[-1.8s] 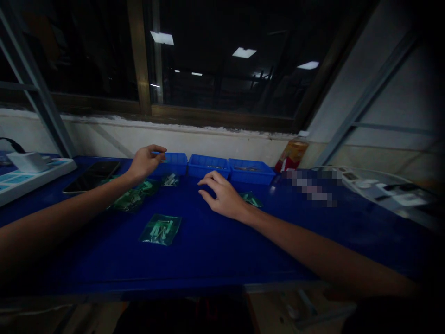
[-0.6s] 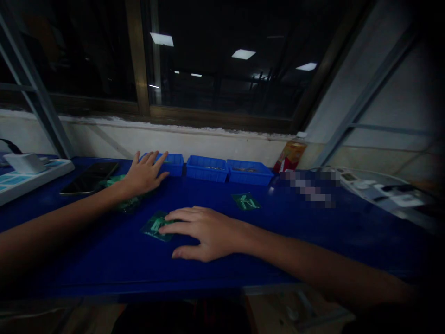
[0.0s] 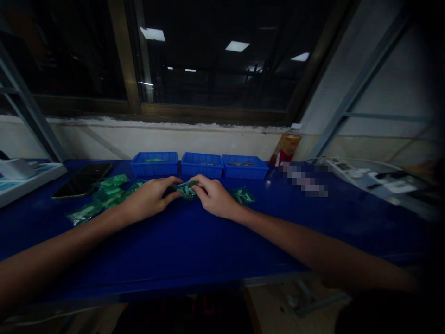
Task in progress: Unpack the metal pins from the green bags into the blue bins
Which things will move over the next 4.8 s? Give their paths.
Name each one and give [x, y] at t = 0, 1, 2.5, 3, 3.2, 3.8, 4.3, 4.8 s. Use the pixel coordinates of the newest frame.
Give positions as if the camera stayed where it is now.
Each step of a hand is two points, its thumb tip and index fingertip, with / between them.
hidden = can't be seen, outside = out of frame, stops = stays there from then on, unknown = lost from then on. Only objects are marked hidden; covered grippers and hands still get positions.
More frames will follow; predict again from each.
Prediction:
left hand: [181, 194]/[184, 183] [180, 189]/[177, 192] [176, 184]/[181, 185] [183, 193]/[184, 187] [178, 185]/[178, 187] [180, 187]/[183, 183] [172, 190]/[185, 191] [172, 194]/[187, 185]
right hand: [194, 187]/[189, 186] [192, 181]/[199, 192] [190, 194]/[185, 187] [192, 195]/[186, 193] [191, 194]/[184, 180] [191, 194]/[187, 191] [188, 195]/[190, 197] [190, 185]/[194, 198]

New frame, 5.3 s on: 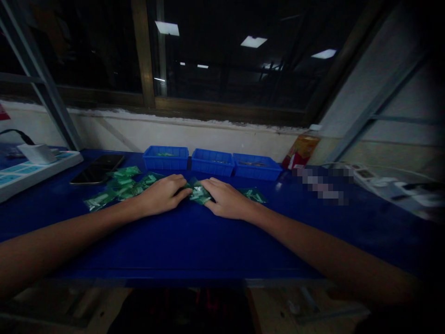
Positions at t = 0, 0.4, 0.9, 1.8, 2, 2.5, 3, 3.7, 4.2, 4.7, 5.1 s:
green bag of pins: [198, 192] [194, 199] [196, 200] [199, 188] [187, 171] [200, 197] [198, 191] [198, 191] [197, 189] [194, 197] [200, 183]
left hand: [192, 190]/[185, 195] [189, 191]/[183, 197] [189, 193]/[183, 197] [188, 187]/[194, 184] [182, 171]/[182, 173] [192, 188]/[196, 189] [191, 180]/[191, 184] [187, 192]/[202, 179] [193, 189]/[183, 193] [193, 183]/[190, 196] [192, 183]/[193, 187]
right hand: [203, 198]/[196, 191] [203, 201]/[192, 197] [204, 201]/[194, 198] [203, 178]/[198, 177] [201, 184]/[200, 170] [199, 201]/[193, 195] [202, 197]/[192, 190] [200, 194]/[200, 188] [203, 186]/[197, 181] [203, 201]/[188, 189] [203, 189]/[200, 189]

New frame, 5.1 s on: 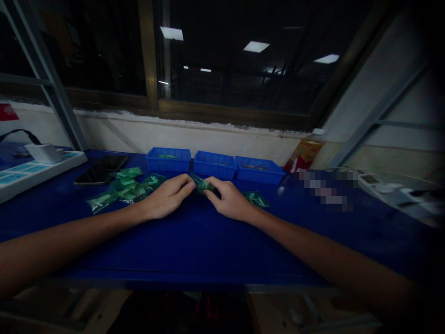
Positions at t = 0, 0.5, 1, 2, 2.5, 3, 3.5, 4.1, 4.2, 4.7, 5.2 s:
green bag of pins: [202, 185] [201, 188] [185, 171] hidden hidden hidden hidden hidden hidden hidden hidden
green bag of pins: [151, 183] [151, 183] hidden hidden [158, 180] [192, 199] [196, 193] [195, 199] [192, 198] [197, 189] [204, 195]
left hand: [194, 185]/[195, 189] [193, 193]/[204, 184] [179, 171]/[183, 167] [164, 169]/[163, 157] [164, 184]/[157, 178] [189, 195]/[198, 197] [192, 198]/[198, 193] [189, 203]/[194, 200] [190, 204]/[191, 203] [191, 207]/[192, 200] [190, 195]/[207, 188]
right hand: [204, 192]/[202, 191] [202, 186]/[199, 186] [201, 201]/[195, 192] [201, 205]/[196, 200] [201, 205]/[196, 200] [198, 207]/[194, 188] [203, 194]/[204, 196] [200, 202]/[198, 200] [200, 200]/[195, 198] [204, 185]/[203, 181] [208, 178]/[203, 180]

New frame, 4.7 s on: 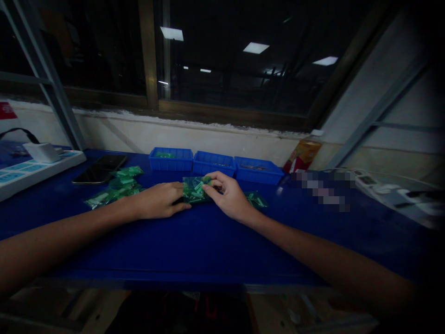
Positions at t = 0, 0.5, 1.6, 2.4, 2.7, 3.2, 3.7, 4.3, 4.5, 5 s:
green bag of pins: [197, 189] [204, 195] [200, 185] [190, 182] [192, 187] [201, 180] [201, 184] [186, 188] [188, 195] [193, 197]
left hand: [190, 206]/[192, 200] [189, 195]/[206, 188] [186, 181]/[194, 167] [189, 175]/[192, 184] [193, 179]/[197, 185] [183, 181]/[192, 169] [188, 186]/[199, 181] [189, 179]/[192, 183] [189, 185]/[190, 190] [191, 195]/[192, 201]
right hand: [203, 185]/[203, 181] [207, 178]/[202, 180] [204, 182]/[198, 180] [205, 192]/[200, 169] [208, 194]/[192, 179] [207, 178]/[209, 186] [207, 175]/[201, 187] [202, 200]/[189, 182] [203, 198]/[189, 192] [202, 197]/[193, 193]

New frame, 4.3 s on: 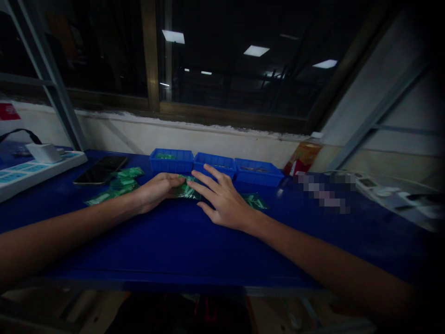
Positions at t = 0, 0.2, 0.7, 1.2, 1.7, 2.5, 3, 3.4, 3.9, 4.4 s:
green bag of pins: [186, 189] [189, 196] [193, 199] [206, 183] [203, 195] [186, 217] stops
left hand: [189, 180]/[192, 184] [189, 187]/[190, 192] [191, 196]/[192, 202] [193, 205]/[194, 208] [191, 201]/[203, 195] [189, 196]/[192, 198] [189, 200]/[188, 204] stops
right hand: [202, 201]/[189, 184] [203, 199]/[190, 193] [202, 199]/[193, 194] [210, 177]/[211, 186] [203, 184]/[200, 190] [196, 212]/[187, 191] [197, 212]/[189, 200] stops

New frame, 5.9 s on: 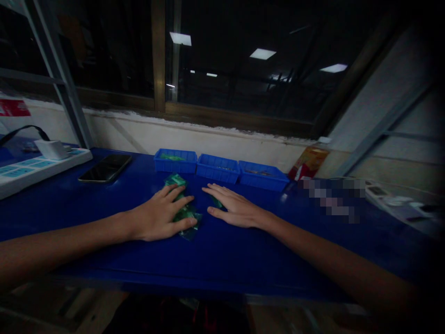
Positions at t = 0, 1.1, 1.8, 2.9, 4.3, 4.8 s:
pile of green bags: [178, 197] [200, 203] [200, 210] stops
green bag of pins: hidden hidden hidden [212, 190] [200, 178] [207, 184]
left hand: [192, 221]/[194, 197] [196, 186]/[195, 178] [190, 178]/[190, 167] [199, 185]/[208, 190] [194, 179]/[196, 164] [202, 179]/[203, 184]
right hand: [210, 210]/[203, 189] [209, 191]/[207, 194] [209, 192]/[206, 189] [207, 191]/[204, 192] [205, 191]/[203, 183] [211, 185]/[205, 180]

